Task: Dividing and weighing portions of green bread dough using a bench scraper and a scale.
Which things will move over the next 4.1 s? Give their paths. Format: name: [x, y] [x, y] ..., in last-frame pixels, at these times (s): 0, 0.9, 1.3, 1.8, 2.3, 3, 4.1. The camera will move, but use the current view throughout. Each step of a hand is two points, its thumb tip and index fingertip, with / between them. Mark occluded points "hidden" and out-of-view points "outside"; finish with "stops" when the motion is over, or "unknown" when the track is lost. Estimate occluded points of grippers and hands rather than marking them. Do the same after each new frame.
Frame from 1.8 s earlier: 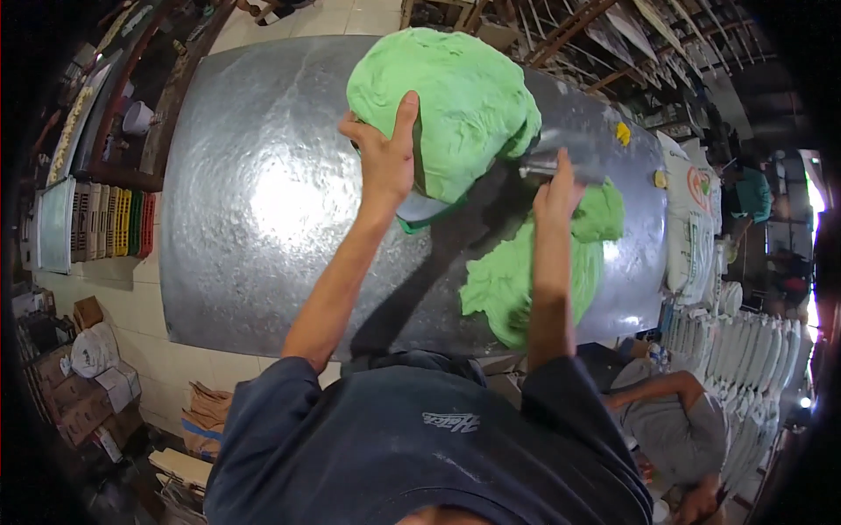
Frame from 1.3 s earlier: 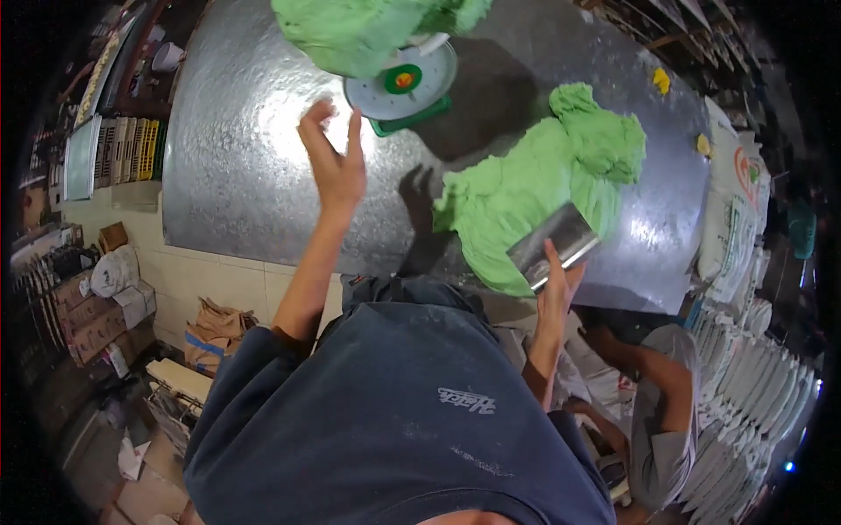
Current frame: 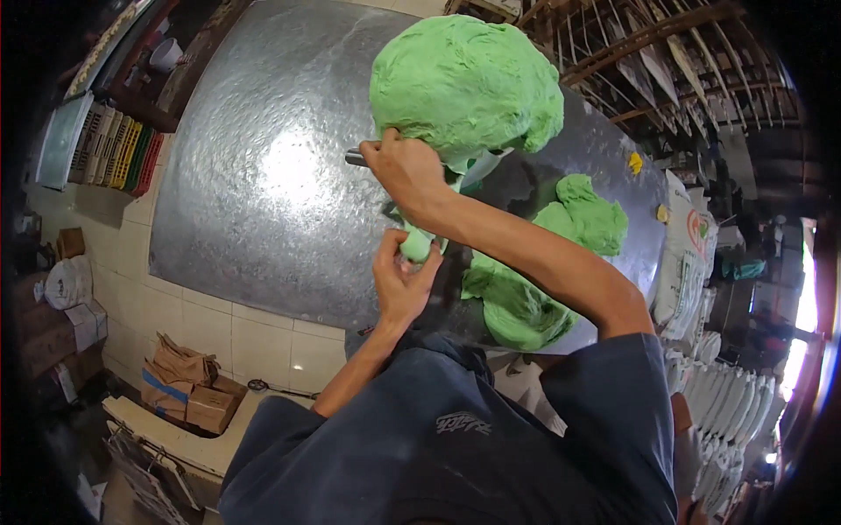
metal bench scraper: [360, 159] [596, 318] [602, 288] [592, 298] [555, 273] [323, 197] [574, 275]
small green dough scrap: [418, 243] [605, 285] hidden hidden hidden hidden hidden
left hand: [432, 250]/[416, 241] [599, 309]/[606, 287] [432, 250]/[391, 237] [462, 241]/[453, 227] [424, 198]/[354, 184] [394, 253]/[376, 245] [508, 269]/[508, 243]
right hand: [386, 159]/[380, 146] [585, 309]/[596, 307] [596, 277]/[604, 270] [591, 283]/[599, 275] [534, 262]/[554, 231] [372, 196]/[363, 182] [569, 264]/[600, 273]

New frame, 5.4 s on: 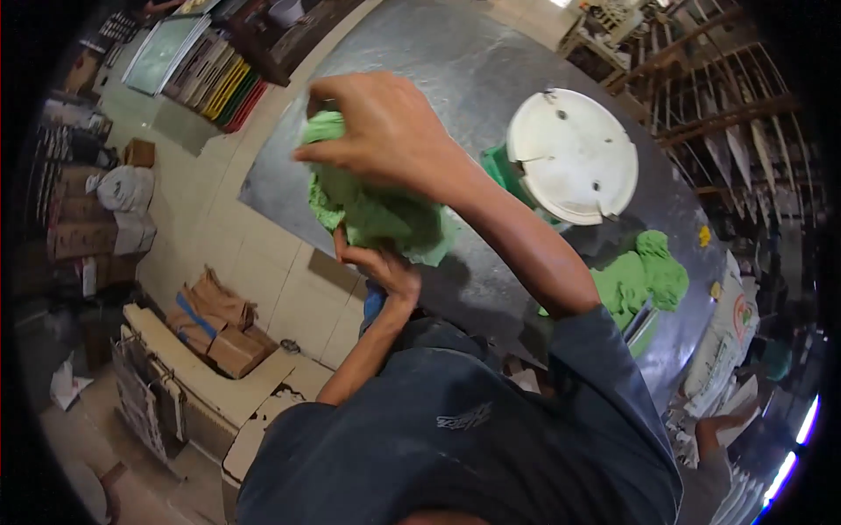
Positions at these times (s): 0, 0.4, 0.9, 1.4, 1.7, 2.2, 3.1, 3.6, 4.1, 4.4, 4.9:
metal bench scraper: [639, 324] [639, 324] [639, 324] [639, 324] [639, 324] [639, 324] [639, 324] [639, 324] [639, 324] [639, 324] [623, 303]
green dough portion: [374, 197] [364, 188] [360, 196] [378, 227] [347, 199] [334, 177] [339, 200] [355, 116] [422, 21] stops
left hand: [381, 240]/[349, 230] [355, 197]/[317, 182] [361, 147]/[358, 149] [374, 276]/[365, 262] [269, 170]/[283, 183] [357, 133]/[365, 126] [259, 175]/[272, 184] [313, 84]/[338, 86] [402, 100]/[403, 96] [500, 236]/[500, 193] [556, 192]/[543, 162]
right hand: [297, 154]/[314, 110] [353, 197]/[384, 151] [347, 165]/[369, 147] [372, 278]/[397, 258] [415, 137]/[437, 127] [339, 152]/[382, 141] [419, 157]/[435, 151] [428, 105]/[404, 104] [439, 172]/[447, 176] [524, 285]/[525, 291] [616, 304]/[628, 322]

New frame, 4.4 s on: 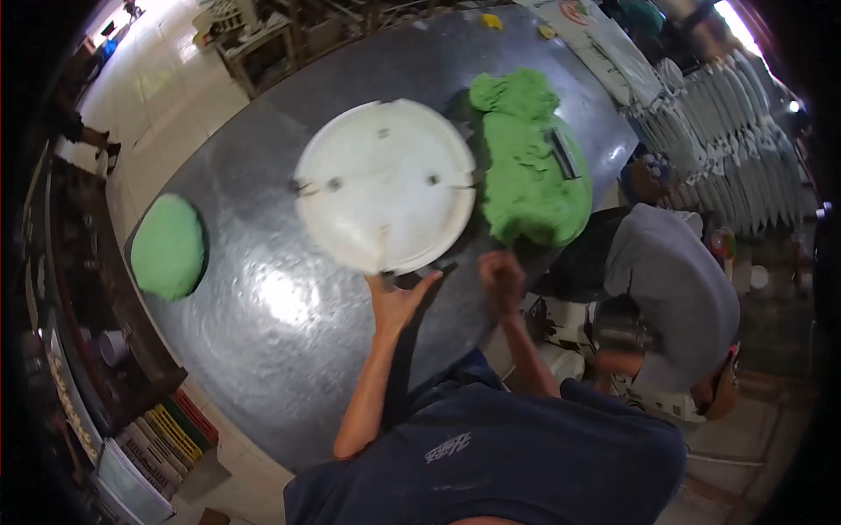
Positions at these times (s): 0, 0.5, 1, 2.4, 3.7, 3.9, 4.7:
metal bench scraper: [562, 154] [548, 155] [608, 139] [540, 75] [480, 128] [490, 116] [531, 189]
green dough portion: hidden hidden hidden hidden hidden [488, 223] [462, 283]
large green dough mass: [528, 164] [528, 164] [506, 175] [537, 177] [530, 193] [561, 175] [561, 175]
left hand: [436, 273]/[390, 247] [414, 186]/[377, 187] [529, 77]/[505, 76] [525, 110]/[482, 102] [491, 167]/[450, 166] [476, 197]/[451, 204] [445, 323]/[428, 328]
right hand: [487, 258]/[494, 259] [543, 162]/[564, 154] [597, 145]/[608, 142] [532, 86]/[539, 77] [486, 151]/[492, 133] [480, 131]/[495, 120] [526, 207]/[533, 187]

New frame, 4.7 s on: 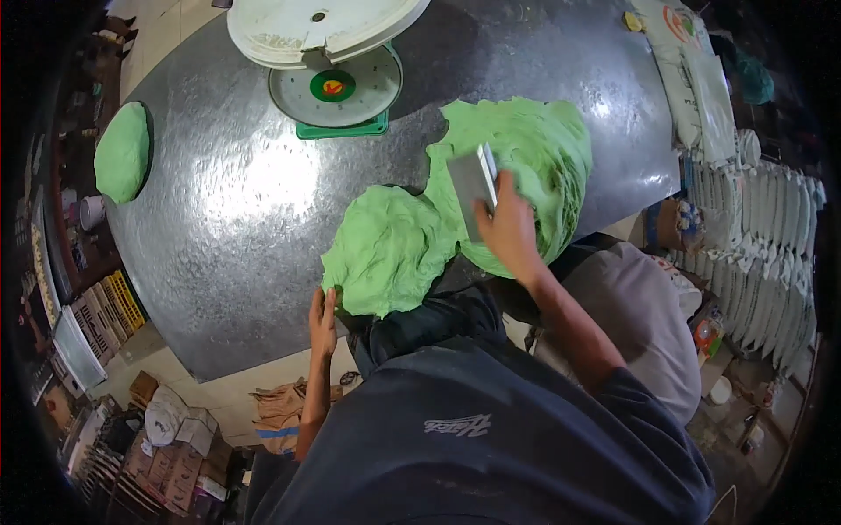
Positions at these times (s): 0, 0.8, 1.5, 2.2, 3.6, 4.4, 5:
metal bench scraper: [474, 188] [537, 144] outside [553, 179] [506, 187] stops
green dough portion: [386, 249] [395, 169] outside [306, 15] [283, 16] [269, 272] [287, 255]
left hand: [334, 292]/[328, 285] [354, 153]/[357, 114] outside/[281, 7] [433, 226]/[412, 204] [358, 77]/[302, 59] [246, 313]/[225, 327] [241, 260]/[241, 248]
right hand: [472, 202]/[495, 181] [499, 168]/[509, 128] outside [537, 180]/[552, 162] [188, 89]/[201, 20] [250, 300]/[232, 247] [244, 254]/[255, 219]

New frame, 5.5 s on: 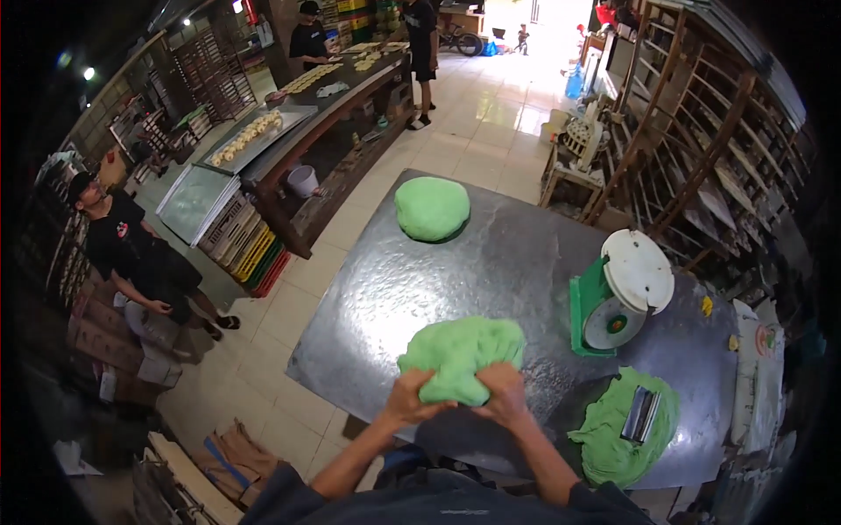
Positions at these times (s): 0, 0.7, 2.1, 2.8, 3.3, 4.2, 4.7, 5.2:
metal bench scraper: [640, 415] [640, 415] [640, 415] [640, 415] [640, 415] [675, 404] [656, 362] [613, 395]
green dough portion: [463, 357] [447, 348] [431, 390] [425, 324] [400, 285] stops
large green dough mass: [624, 428] [624, 428] [624, 428] [624, 428] [624, 428] [624, 428] [635, 426] [646, 429]
left hand: [456, 402]/[443, 375] [448, 308]/[441, 291] [365, 369]/[358, 358] [374, 302]/[396, 303] [380, 279]/[365, 259] [637, 385]/[634, 362] [628, 390]/[617, 377] [560, 438]/[544, 434]
right hand: [461, 399]/[478, 383] [476, 356]/[509, 358] [503, 349]/[515, 335] [480, 313]/[461, 317] [472, 345]/[488, 343] [659, 409]/[664, 412] [649, 377]/[657, 376] [609, 414]/[614, 404]

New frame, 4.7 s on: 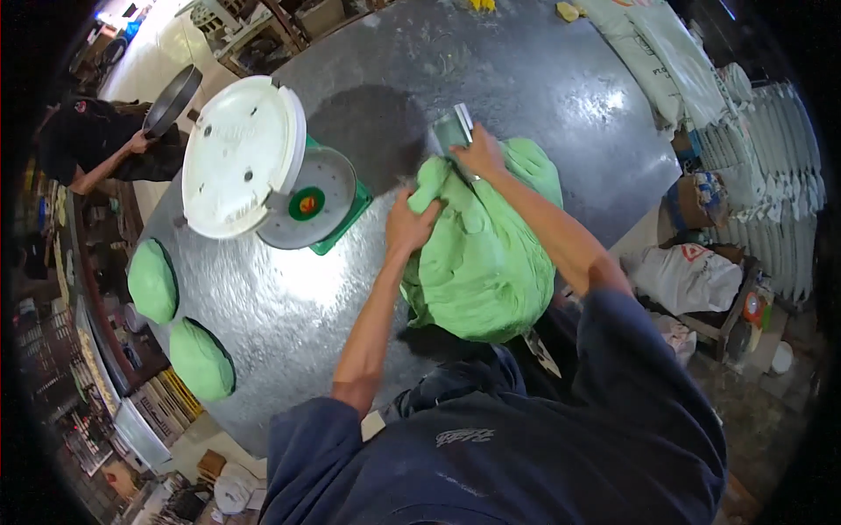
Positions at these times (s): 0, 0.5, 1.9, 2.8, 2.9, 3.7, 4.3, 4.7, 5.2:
metal bench scraper: [452, 131] [416, 241] [427, 261] [387, 94] [350, 57] [529, 273] [454, 310] [424, 297] [498, 280]
green dough portion: hidden [416, 309] [385, 339] [228, 221] [191, 158] [218, 254] stops
large green dough mass: [484, 249] [474, 294] stops
small green dough scrap: hidden hidden hidden hidden hidden hidden [433, 312] [390, 331] hidden
left hand: [439, 205]/[415, 195] [396, 350]/[387, 346] [344, 327]/[336, 324] [122, 201]/[161, 179] [129, 137]/[165, 127] [198, 196]/[164, 183] [436, 329]/[425, 323] [389, 333]/[379, 329] [137, 213]/[129, 210]
right hand: [463, 151]/[474, 139] [442, 252]/[434, 239] [431, 273]/[446, 256] [379, 124]/[382, 114] [347, 71]/[352, 60] [523, 273]/[548, 248] [465, 325]/[474, 297] [427, 308]/[444, 288] [490, 288]/[508, 261]

